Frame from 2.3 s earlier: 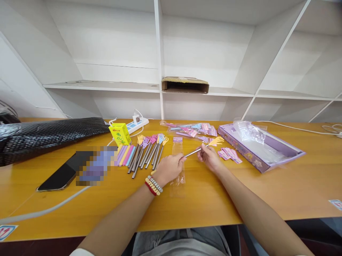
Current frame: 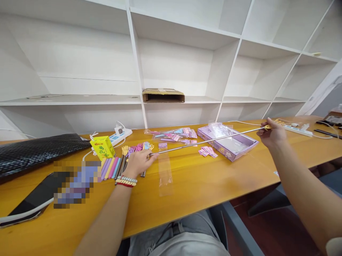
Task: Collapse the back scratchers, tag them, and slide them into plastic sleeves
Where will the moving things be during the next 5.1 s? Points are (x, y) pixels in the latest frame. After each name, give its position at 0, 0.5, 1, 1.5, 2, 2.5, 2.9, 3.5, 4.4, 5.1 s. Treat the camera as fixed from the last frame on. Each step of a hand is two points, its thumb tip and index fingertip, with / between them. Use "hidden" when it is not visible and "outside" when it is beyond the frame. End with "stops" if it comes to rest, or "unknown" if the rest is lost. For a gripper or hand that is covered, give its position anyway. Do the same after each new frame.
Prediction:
yellow-clawed telescopic back scratcher: (209, 140) (194, 143) (179, 148) (166, 152) (168, 153) (167, 153) (171, 153) (171, 149) (176, 152) (180, 152)
yellow handle grip: (140, 177) (140, 177) (140, 177) (140, 177) (140, 177) (140, 177) (150, 169) (164, 159) (169, 162) (172, 162)
left hand: (157, 155)/(150, 159) (136, 149)/(134, 156) (163, 154)/(155, 157) (163, 158)/(159, 159) (163, 159)/(163, 161) (163, 160)/(163, 162) (168, 158)/(169, 159) (169, 158)/(167, 157) (174, 162)/(167, 154) (179, 168)/(174, 155)
right hand: (266, 120)/(268, 123) (247, 128)/(249, 130) (202, 137)/(202, 140) (170, 144)/(170, 140) (174, 145)/(177, 146) (173, 146)/(174, 151) (167, 150)/(170, 155) (170, 147)/(168, 152) (176, 144)/(176, 153) (174, 147)/(181, 154)

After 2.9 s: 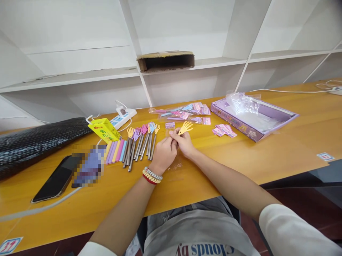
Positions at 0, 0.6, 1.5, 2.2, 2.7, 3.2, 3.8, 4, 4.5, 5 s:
yellow-clawed telescopic back scratcher: (178, 134) (178, 130) (184, 133) (189, 133) (190, 134) (192, 133) (192, 132) (191, 133) (191, 133) (195, 129)
yellow handle grip: (156, 152) (170, 141) (176, 144) (180, 144) stops
left hand: (174, 141)/(176, 141) (176, 139)/(173, 138) (183, 144)/(174, 135) (189, 151)/(182, 137) (186, 149)/(178, 138) (186, 146)/(177, 139) (187, 151)/(183, 134) (185, 151)/(181, 135) (183, 149)/(177, 140) (188, 146)/(178, 140)
right hand: (172, 132)/(176, 137) (176, 128)/(174, 133) (184, 123)/(185, 134) (182, 127)/(191, 135) (179, 131)/(189, 136) (184, 128)/(191, 135) (184, 127)/(192, 136) (182, 129)/(190, 136) (179, 131)/(191, 136) (183, 127)/(194, 131)

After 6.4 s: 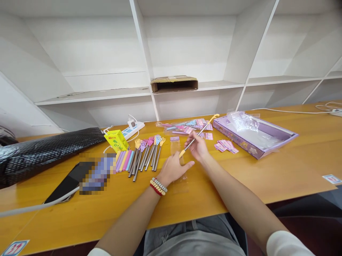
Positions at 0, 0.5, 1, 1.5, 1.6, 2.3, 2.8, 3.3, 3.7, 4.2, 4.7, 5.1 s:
yellow-clawed telescopic back scratcher: (198, 134) (204, 137) (206, 136) (205, 136) (205, 136) (204, 138) (205, 137) (200, 138) (200, 138) (200, 139) (201, 138) (197, 138)
yellow handle grip: (182, 154) (184, 157) (184, 157) (184, 158) (183, 158) (185, 160) (186, 157) (185, 158) (185, 159) (184, 159) (185, 158) (182, 157)
right hand: (193, 132)/(191, 137) (185, 142)/(195, 147) (185, 142)/(197, 146) (187, 141)/(197, 146) (186, 142)/(197, 147) (185, 144)/(195, 147) (188, 142)/(197, 146) (185, 143)/(194, 147) (184, 143)/(194, 146) (184, 143)/(194, 146) (185, 142)/(195, 145) (190, 139)/(194, 145)

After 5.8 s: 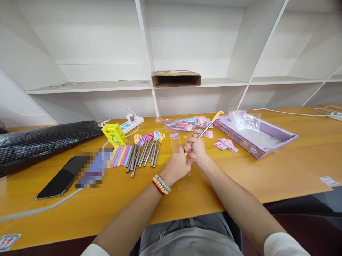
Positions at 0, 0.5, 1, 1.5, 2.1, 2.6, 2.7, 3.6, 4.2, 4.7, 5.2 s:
yellow-clawed telescopic back scratcher: (203, 134) (206, 132) (199, 131) (204, 133) (207, 133) (207, 133) (208, 132) (211, 135) (195, 147) (193, 148) (192, 148)
yellow handle grip: (186, 155) (186, 155) (182, 152) (186, 155) (184, 156) (184, 155) (184, 156) (170, 160) (171, 150) (154, 141) hidden
left hand: (191, 159)/(186, 154) (196, 157)/(186, 158) (195, 162)/(184, 152) (193, 161)/(187, 154) (196, 159)/(184, 163) (196, 159)/(184, 162) (197, 159)/(184, 164) (175, 148)/(174, 155) (173, 150)/(174, 155) (160, 142)/(162, 143) (125, 145)/(119, 146)
right hand: (185, 138)/(197, 141) (187, 135)/(199, 140) (190, 137)/(193, 138) (184, 139)/(197, 143) (189, 136)/(200, 140) (192, 134)/(201, 139) (195, 132)/(203, 138) (214, 126)/(212, 135) (193, 133)/(195, 143) (188, 136)/(191, 145) (187, 138)/(190, 146)

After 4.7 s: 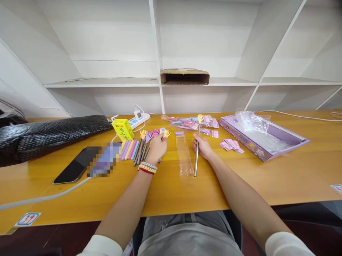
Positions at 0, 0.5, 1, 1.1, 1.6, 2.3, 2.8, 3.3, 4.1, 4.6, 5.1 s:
yellow-clawed telescopic back scratcher: (198, 146) (197, 146) (197, 146) (197, 146) (196, 146) (196, 145) (202, 137) (186, 144) (183, 149) stops
yellow handle grip: (161, 137) hidden hidden hidden hidden (122, 149) stops
left hand: (166, 138)/(168, 139) (132, 139)/(127, 140) (131, 143)/(125, 143) (130, 144)/(125, 142) (130, 142)/(124, 144) (151, 134)/(147, 134) (185, 151)/(185, 148) (167, 141)/(162, 146) (183, 154)/(173, 153) stops

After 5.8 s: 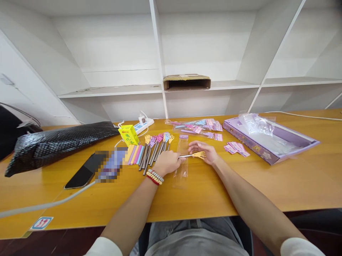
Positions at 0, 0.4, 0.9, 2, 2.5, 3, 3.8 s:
yellow-clawed telescopic back scratcher: (185, 156) (186, 158) (188, 155) (163, 140) (158, 148) stops
left hand: (184, 158)/(177, 160) (185, 160)/(178, 164) (187, 158)/(182, 158) (164, 142)/(164, 145) (159, 148)/(157, 149) (177, 150)/(175, 148) (188, 161)/(190, 159)
right hand: (198, 145)/(191, 146) (198, 147)/(190, 147) (201, 139)/(197, 140) (197, 139)/(195, 145) (194, 142)/(195, 148) (193, 146)/(194, 148) (192, 146)/(193, 144)

